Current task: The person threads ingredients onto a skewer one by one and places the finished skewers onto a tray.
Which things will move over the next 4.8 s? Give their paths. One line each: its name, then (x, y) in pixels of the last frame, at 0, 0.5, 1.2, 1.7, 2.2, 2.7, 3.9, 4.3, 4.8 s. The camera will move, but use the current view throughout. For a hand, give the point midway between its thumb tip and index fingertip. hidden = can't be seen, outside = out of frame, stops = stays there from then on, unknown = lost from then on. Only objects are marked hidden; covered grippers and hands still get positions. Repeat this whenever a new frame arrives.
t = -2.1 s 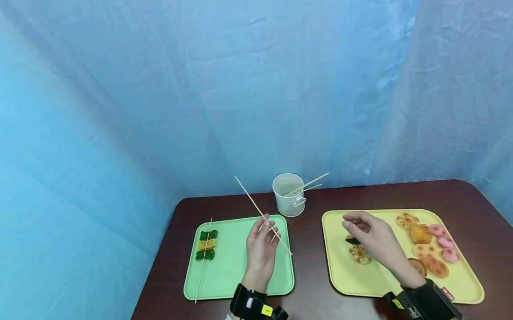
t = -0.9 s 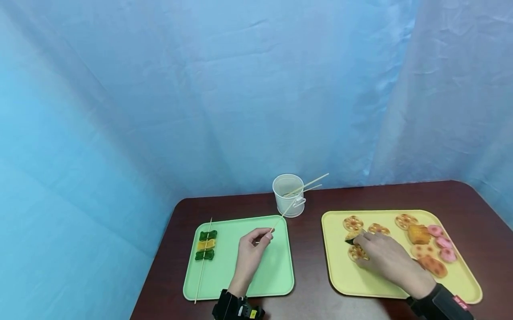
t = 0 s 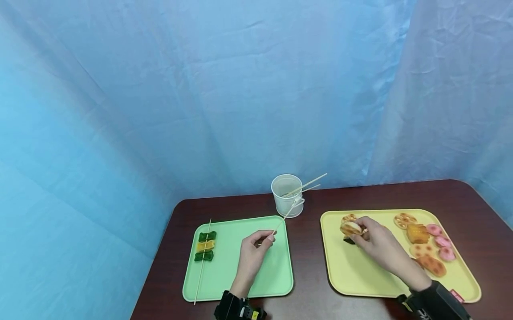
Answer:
wooden skewer: (275, 230) (278, 232) (288, 246) (290, 248) (293, 249) (295, 248) (312, 238) (313, 238) (313, 234)
lotus root slice: (351, 228) (353, 226) (347, 210) (341, 209) (337, 210) (333, 214) (327, 220) (328, 221) (318, 230)
left hand: (276, 233) (279, 236) (290, 247) (293, 248) (295, 250) (297, 251) (313, 243) stops
right hand: (353, 232) (348, 225) (348, 209) (343, 208) (340, 210) (337, 212) (330, 217) (330, 218) (321, 226)

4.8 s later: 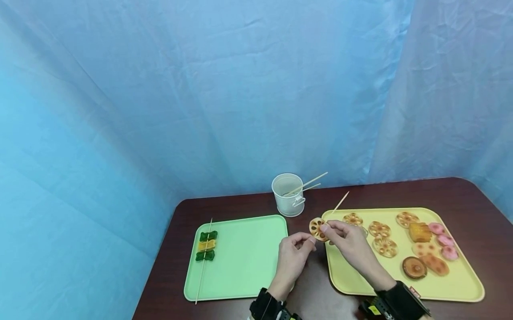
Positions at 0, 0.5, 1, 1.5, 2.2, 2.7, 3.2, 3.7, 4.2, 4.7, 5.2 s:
wooden skewer: (314, 234) (307, 236) (304, 238) (303, 238) (303, 239) (303, 239) (306, 241) (308, 244) stops
lotus root slice: (319, 229) (311, 232) (307, 234) (305, 234) (306, 235) (306, 235) (309, 237) (312, 241) stops
pumpkin wedge with dark green rind: (352, 237) (352, 237) (352, 237) (353, 237) (353, 237) (350, 229) (348, 212) (348, 206) (346, 204) (345, 203) (342, 207)
left hand: (317, 240) (308, 242) (303, 245) (302, 245) (304, 245) (303, 246) (305, 247) (307, 250) stops
right hand: (322, 225) (339, 214) (349, 224) (351, 231) (354, 235) (351, 228) (351, 209) (350, 201) (350, 199) (349, 199) (347, 202)

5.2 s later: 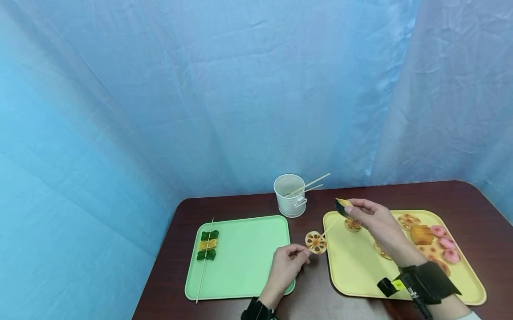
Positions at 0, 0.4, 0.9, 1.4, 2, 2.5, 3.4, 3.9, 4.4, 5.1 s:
pumpkin wedge with dark green rind: (344, 208) (338, 214) (331, 219) (329, 224) (325, 224) (321, 224) stops
lotus root slice: (354, 224) (354, 224) (354, 224) (354, 224) (354, 224) (354, 224) (352, 223) (353, 224) (352, 228) (351, 209)
right hand: (348, 203) (342, 209) (334, 216) (331, 222) (345, 206) (350, 205) (350, 218) (351, 220) (350, 225) (352, 205)

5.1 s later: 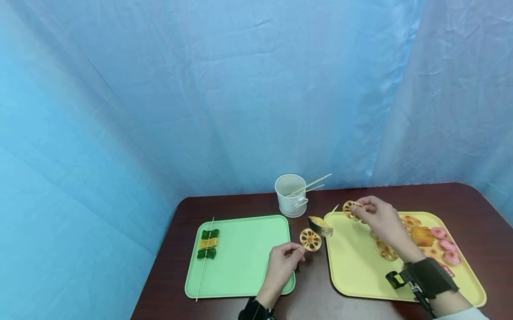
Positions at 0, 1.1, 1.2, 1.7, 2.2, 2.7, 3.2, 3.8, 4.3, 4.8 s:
wooden skewer: (307, 244) (309, 246) (309, 246) (309, 246) (311, 244) (312, 244) (310, 243) (310, 243) (301, 243) (275, 242)
lotus root slice: (310, 239) (312, 242) (312, 242) (313, 242) (314, 240) (315, 239) (313, 239) (314, 239) (305, 239) (280, 238)
pumpkin wedge with dark green rind: (321, 227) (323, 229) (323, 229) (323, 228) (325, 225) (325, 225) (323, 225) (323, 224) (315, 225) (290, 225)
lotus root slice: (353, 210) (345, 202) (345, 203) (340, 207) (337, 211) (336, 214) (335, 213) (335, 213) (325, 214) (300, 215)
left hand: (306, 249) (308, 252) (308, 252) (309, 251) (310, 251) (309, 251) (309, 249) (309, 252) (301, 248) (275, 247)
right hand: (354, 205) (351, 196) (351, 196) (346, 202) (342, 205) (339, 212) (333, 214) (332, 214) (333, 214) (350, 207)

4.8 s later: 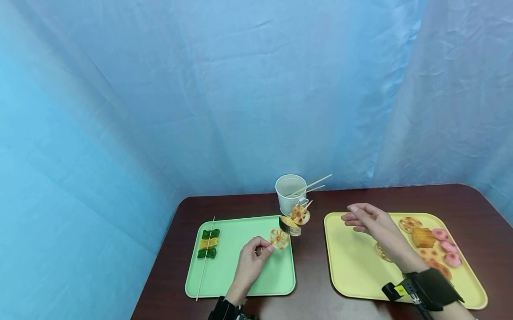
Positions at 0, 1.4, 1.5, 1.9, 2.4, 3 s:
wooden skewer: (275, 243) (223, 251) (222, 253) stops
lotus root slice: (280, 238) (224, 249) (223, 251) (224, 252) (224, 253) hidden
pumpkin wedge with dark green rind: (290, 226) (225, 234) (224, 235) (225, 238) (225, 239) hidden
lotus root slice: (300, 215) (226, 222) (226, 224) stops
left hand: (275, 247) (225, 259) (225, 260) (225, 262) (225, 256) (254, 221)

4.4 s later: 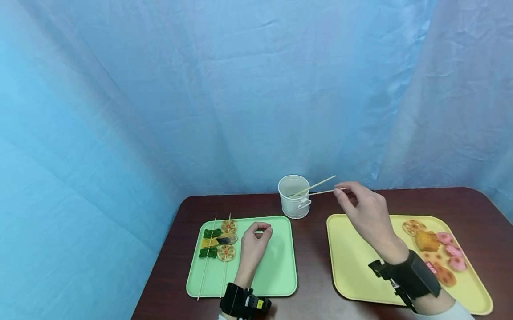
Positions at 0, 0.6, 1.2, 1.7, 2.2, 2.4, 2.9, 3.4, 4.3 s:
wooden skewer: (313, 194) (344, 203) (313, 221) (297, 226) (287, 226) (282, 225) (276, 224) (276, 222) (289, 235)
left hand: (272, 227) (280, 227) (301, 226) (303, 223) (302, 226) (297, 226) (289, 228) (286, 231) (293, 241)
right hand: (336, 190) (371, 206) (351, 226) (337, 231) (331, 234) (343, 232) (376, 226) (386, 236) (390, 245)

